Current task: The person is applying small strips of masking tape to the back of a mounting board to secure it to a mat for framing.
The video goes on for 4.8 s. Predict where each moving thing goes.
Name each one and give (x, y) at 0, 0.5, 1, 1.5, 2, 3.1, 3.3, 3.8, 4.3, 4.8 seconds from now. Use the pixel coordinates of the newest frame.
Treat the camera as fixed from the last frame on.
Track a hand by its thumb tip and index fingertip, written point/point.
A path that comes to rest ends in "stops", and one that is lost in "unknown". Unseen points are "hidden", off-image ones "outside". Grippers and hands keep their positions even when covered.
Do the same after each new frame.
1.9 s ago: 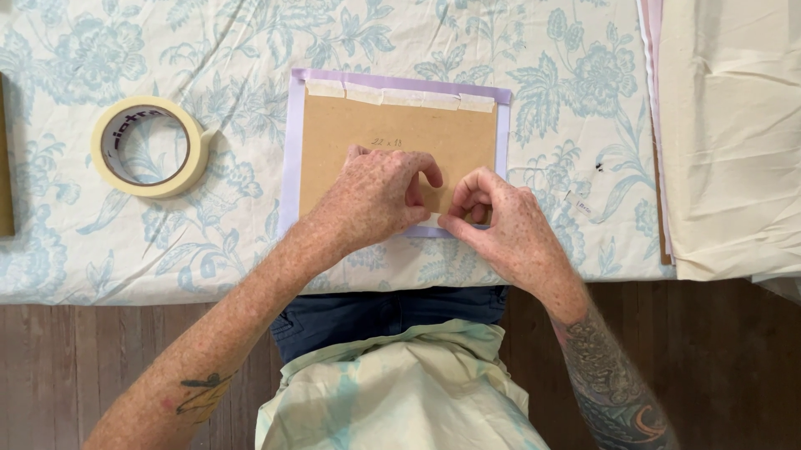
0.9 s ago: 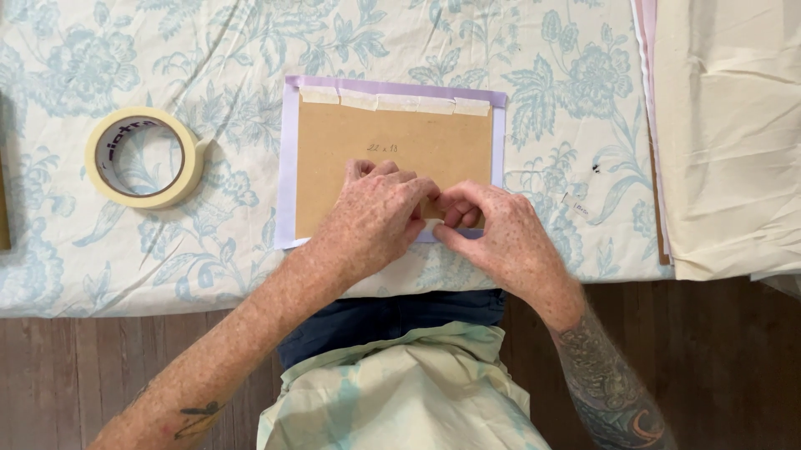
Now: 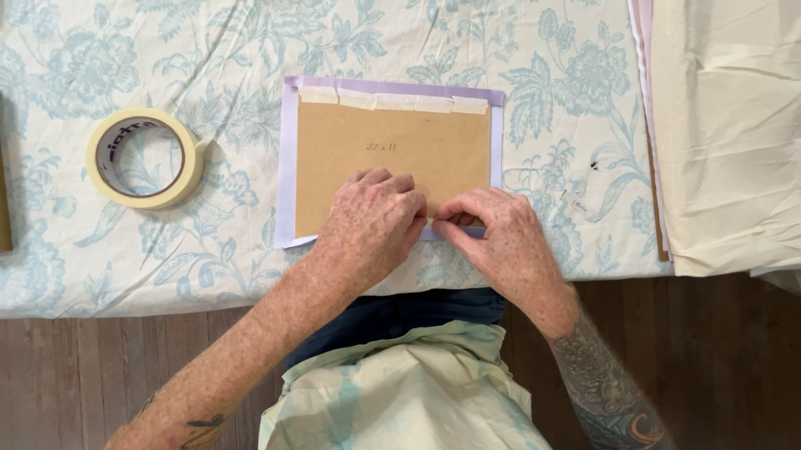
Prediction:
left hand: (419, 220)/(412, 220) (414, 217)/(408, 221) (418, 233)/(417, 225) (420, 220)/(412, 220) (426, 217)/(419, 220) (422, 214)/(420, 209) (419, 211)/(416, 205) (419, 258)/(421, 231) (429, 260)/(424, 231) (200, 208)/(185, 174)
right hand: (436, 224)/(437, 222) (438, 225)/(440, 221) (435, 232)/(435, 227) (437, 229)/(436, 219) (435, 228)/(434, 217) (439, 227)/(448, 206) (447, 223)/(457, 210) (462, 248)/(439, 230) (481, 230)/(458, 218) (282, 212)/(261, 149)

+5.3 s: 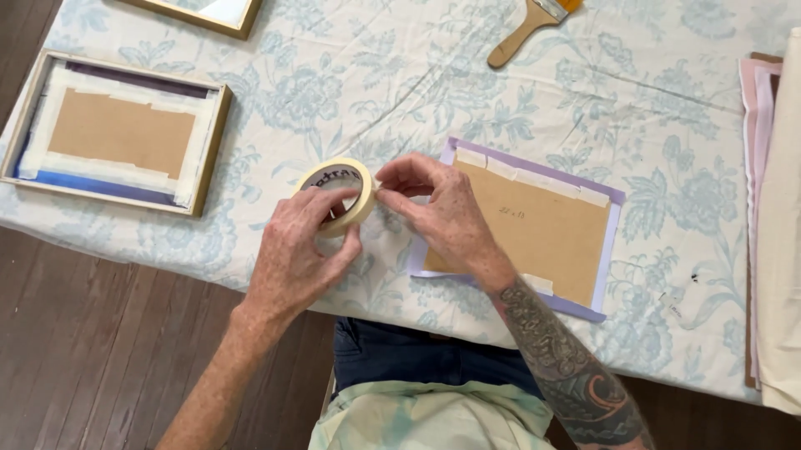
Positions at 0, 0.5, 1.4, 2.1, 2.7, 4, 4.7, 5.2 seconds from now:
roll of masking tape: (333, 196) (342, 204) (322, 180) stops
short strip of masking tape: hidden (405, 194) (441, 256) (527, 273) (504, 269) (474, 267) stops
left hand: (360, 227)/(361, 189) (384, 210)/(390, 193) (374, 189)/(371, 176) (462, 281)/(460, 266) (454, 269)/(459, 262) stops
right hand: (368, 197)/(372, 176) (391, 208)/(392, 180) (430, 272)/(428, 242) (531, 278)/(535, 270) (506, 268)/(508, 259) (481, 274)/(490, 259) stops

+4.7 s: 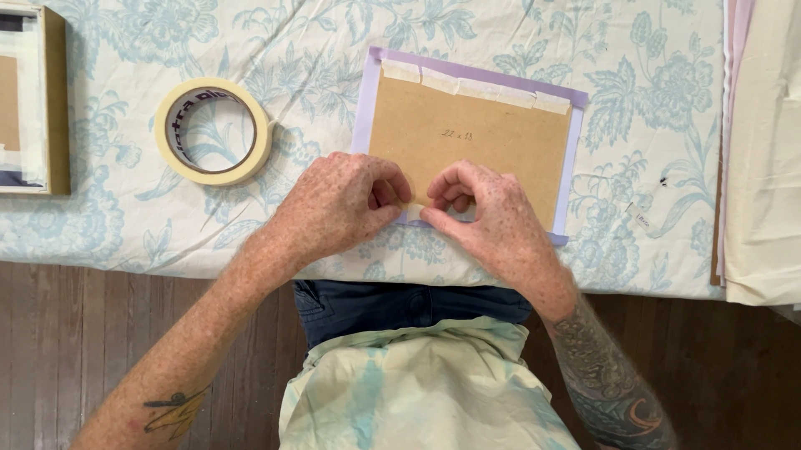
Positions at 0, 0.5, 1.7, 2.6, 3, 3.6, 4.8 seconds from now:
left hand: (394, 210)/(403, 201) (393, 210)/(402, 201) (383, 209)/(401, 192) (403, 223)/(397, 216) (402, 221)/(390, 219) (401, 202)/(383, 208) (401, 200)/(399, 195)
right hand: (422, 218)/(429, 199) (423, 218)/(429, 194) (457, 210)/(457, 182) (425, 223)/(431, 218) (428, 223)/(435, 218) (427, 217)/(443, 216) (421, 216)/(435, 221)

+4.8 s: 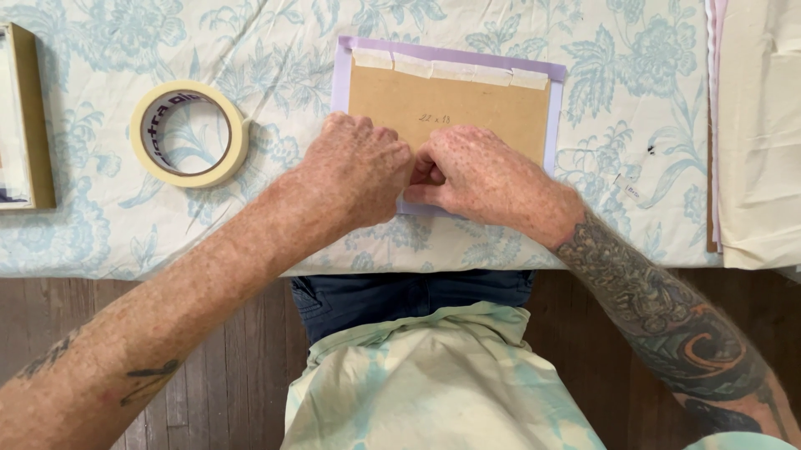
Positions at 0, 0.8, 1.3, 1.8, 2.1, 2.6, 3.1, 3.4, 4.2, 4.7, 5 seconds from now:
roll of masking tape: (189, 134) (189, 134) (189, 134) (189, 134) (189, 134) (189, 134) (189, 134) (189, 134) (176, 135) (212, 141) (225, 139)
short strip of masking tape: hidden hidden hidden hidden hidden hidden hidden hidden (236, 115) (264, 128) (277, 122)
left hand: (383, 184)/(381, 180) (384, 184)/(381, 177) (381, 186)/(372, 151) (371, 176)/(377, 173) (369, 215)/(365, 199) (365, 199)/(355, 197) (403, 230)/(414, 207) (425, 248)/(412, 187) (226, 160)/(221, 97) (252, 137)/(263, 119) (267, 129)/(270, 121)
right hand: (399, 198)/(415, 202) (411, 194)/(423, 187) (414, 195)/(427, 179) (440, 166)/(433, 166) (402, 202)/(418, 204) (394, 208)/(412, 212) (445, 212)/(447, 204) (443, 192)/(442, 190) (242, 133)/(226, 97) (254, 137)/(248, 121) (265, 132)/(261, 111)

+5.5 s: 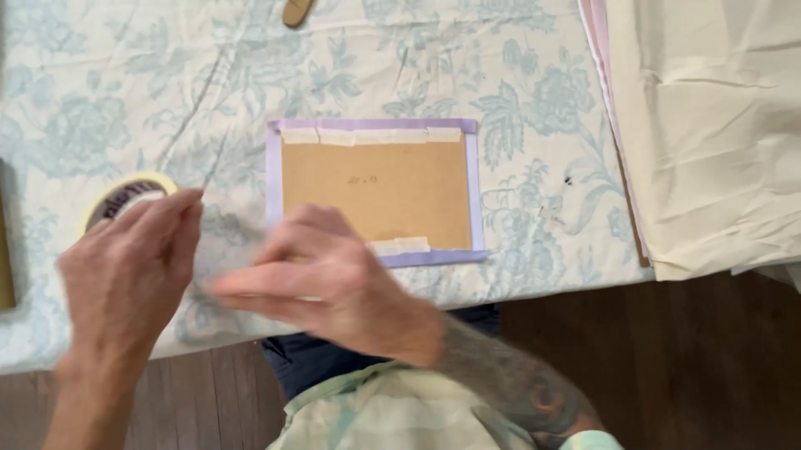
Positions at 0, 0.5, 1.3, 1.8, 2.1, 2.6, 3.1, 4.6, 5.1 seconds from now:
roll of masking tape: (133, 214) (164, 216) stops
short strip of masking tape: (215, 291) (481, 251) (445, 246) (438, 244) (437, 244) (438, 245) stops
left hand: (196, 203)/(198, 196) (297, 220)/(276, 209) (443, 241)/(434, 224) (428, 236)/(431, 213) (424, 233)/(431, 217) (425, 234)/(433, 216) (427, 235)/(433, 218) (431, 239)/(427, 246) (438, 236)/(434, 238)
right hand: (238, 306)/(217, 283) (485, 256)/(488, 246) (453, 246)/(457, 236) (448, 242)/(450, 236) (447, 244)/(450, 236) (450, 245)/(450, 238) (448, 246)/(452, 241) (450, 246)/(446, 238) (449, 246)/(446, 236)

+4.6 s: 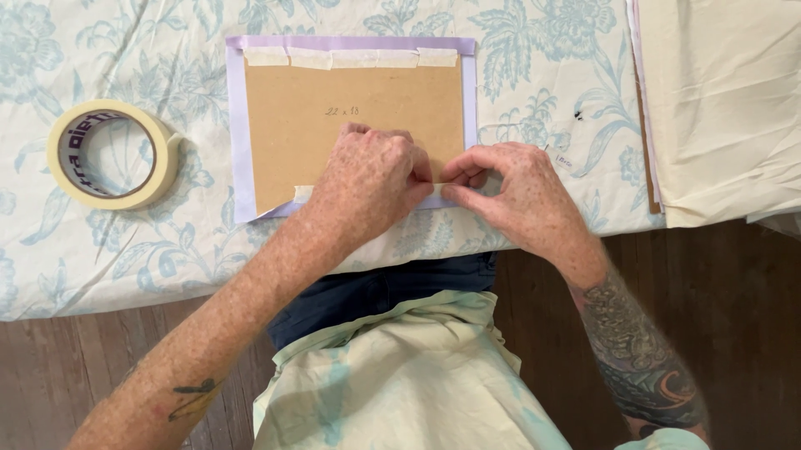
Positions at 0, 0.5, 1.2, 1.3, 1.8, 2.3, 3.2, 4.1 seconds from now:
left hand: (423, 185)/(419, 193) (430, 181)/(426, 183) (407, 210)/(403, 204) (408, 211)/(404, 205) (415, 208)/(412, 187) (424, 186)/(411, 189) (428, 182)/(423, 187) (431, 181)/(426, 184)

